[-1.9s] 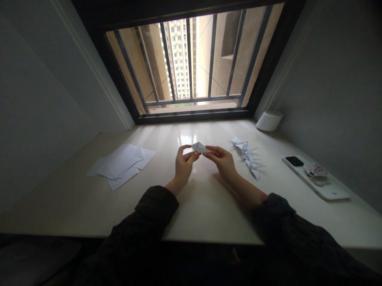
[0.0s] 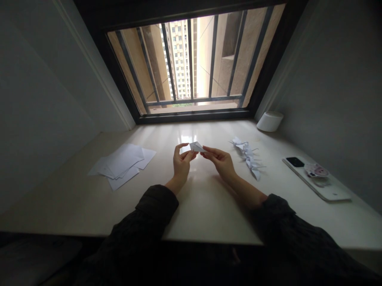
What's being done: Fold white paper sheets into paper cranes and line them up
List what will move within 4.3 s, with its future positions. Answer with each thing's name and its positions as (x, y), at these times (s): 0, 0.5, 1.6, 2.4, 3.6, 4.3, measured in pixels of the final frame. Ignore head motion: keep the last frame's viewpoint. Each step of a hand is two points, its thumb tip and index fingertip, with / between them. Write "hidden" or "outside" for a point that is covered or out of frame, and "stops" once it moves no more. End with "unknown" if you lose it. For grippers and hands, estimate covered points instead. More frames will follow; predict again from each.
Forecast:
left hand: (195, 150)/(188, 145) (200, 153)/(191, 143) (195, 148)/(198, 151) (196, 148)/(198, 149) (197, 149)/(200, 149) (194, 148)/(195, 149)
right hand: (205, 154)/(204, 147) (206, 153)/(206, 148) (202, 157)/(203, 153) (205, 154)/(205, 150) (205, 152)/(205, 155) (202, 161)/(201, 155)

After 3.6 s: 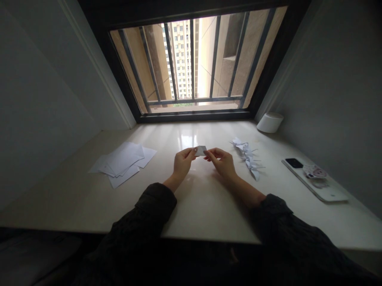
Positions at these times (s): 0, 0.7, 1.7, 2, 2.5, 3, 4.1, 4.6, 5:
left hand: (197, 148)/(200, 149) (194, 148)/(196, 149) (201, 154)/(199, 145) (204, 158)/(204, 150) (206, 162)/(205, 156) (202, 162)/(201, 154) (197, 158)/(197, 151) (200, 160)/(200, 154) (199, 159)/(200, 156)
right hand: (206, 152)/(205, 154) (202, 160)/(201, 155) (206, 154)/(206, 153) (207, 156)/(205, 150) (208, 156)/(203, 154) (210, 154)/(209, 152) (202, 163)/(202, 146) (204, 159)/(202, 153) (203, 160)/(202, 154)

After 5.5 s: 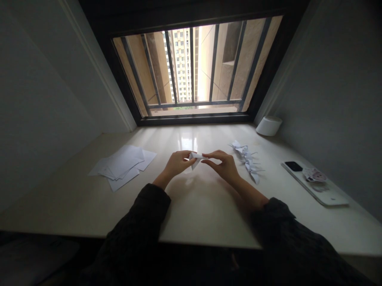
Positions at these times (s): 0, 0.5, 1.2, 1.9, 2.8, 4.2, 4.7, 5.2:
partly folded white origami paper: (196, 159) (196, 159) (194, 154) (202, 158) (204, 160) (204, 157) (204, 159) (203, 160)
left hand: (197, 159)/(199, 155) (197, 159)/(199, 155) (193, 154)/(194, 148) (199, 158)/(202, 151) (202, 162)/(204, 157) stops

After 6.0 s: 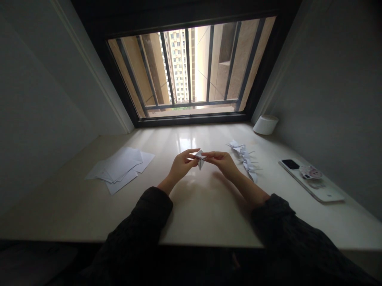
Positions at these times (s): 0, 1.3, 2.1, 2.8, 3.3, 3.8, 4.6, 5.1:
left hand: (201, 160)/(200, 151) (200, 156)/(198, 154) (203, 159)/(201, 155) (198, 155)/(199, 157) (197, 154)/(198, 157) (200, 155)/(200, 158) (196, 152)/(196, 154) (194, 151)/(194, 152)
right hand: (205, 159)/(203, 154) (204, 157)/(205, 153) (204, 157)/(205, 154) (201, 160)/(201, 162) (199, 163)/(198, 166) (200, 163)/(197, 166) (197, 165)/(195, 167) (197, 166)/(194, 168)

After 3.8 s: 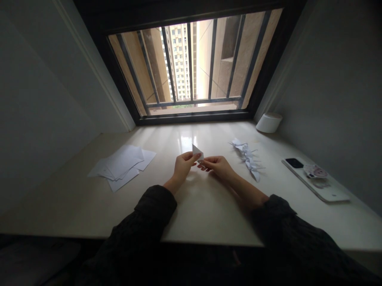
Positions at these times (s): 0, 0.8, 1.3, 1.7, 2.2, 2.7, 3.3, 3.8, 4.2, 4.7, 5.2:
partly folded white origami paper: (198, 153) (196, 156) (194, 158) (194, 158) (192, 158) (190, 157) (191, 157) (197, 151) (197, 151) (202, 146) (196, 150)
left hand: (200, 154)/(200, 156) (196, 151)/(197, 152) (195, 149)/(195, 150) (192, 148)/(193, 150) (190, 147)/(190, 149) (187, 146)/(190, 149) (187, 145)/(189, 147) (188, 145)/(192, 149) (194, 149)/(195, 153) (196, 151)/(197, 151) (196, 150)/(198, 151)
right hand: (200, 161)/(198, 165) (198, 164)/(195, 166) (197, 164)/(195, 166) (197, 165)/(195, 169) (195, 165)/(194, 169) (194, 166)/(193, 169) (194, 165)/(192, 167) (200, 160)/(197, 161) (199, 159)/(197, 160) (207, 152)/(205, 146) (202, 157)/(200, 149)

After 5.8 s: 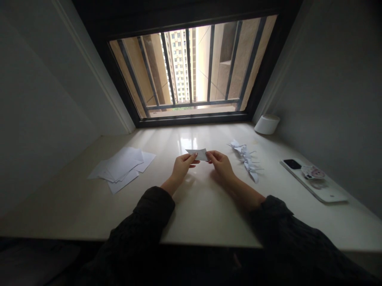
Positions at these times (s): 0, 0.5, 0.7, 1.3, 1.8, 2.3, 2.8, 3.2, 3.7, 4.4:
partly folded white origami paper: (199, 154) (199, 154) (197, 154) (195, 153) (196, 151) (196, 153) (200, 157) (200, 162) (196, 158) (193, 156)
left hand: (198, 154)/(200, 156) (198, 154)/(199, 156) (196, 153)/(198, 156) (193, 152)/(195, 155) (201, 156)/(198, 146) (200, 157)/(197, 148) (203, 161)/(202, 154) (206, 169)/(206, 162) (201, 166)/(200, 158) (198, 162)/(197, 153)
right hand: (207, 153)/(205, 156) (204, 156)/(205, 151) (202, 160)/(202, 153) (201, 162)/(200, 157) (202, 159)/(201, 158) (202, 159)/(203, 159) (207, 160)/(204, 154) (206, 162)/(201, 160) (205, 160)/(203, 158) (203, 162)/(204, 151)

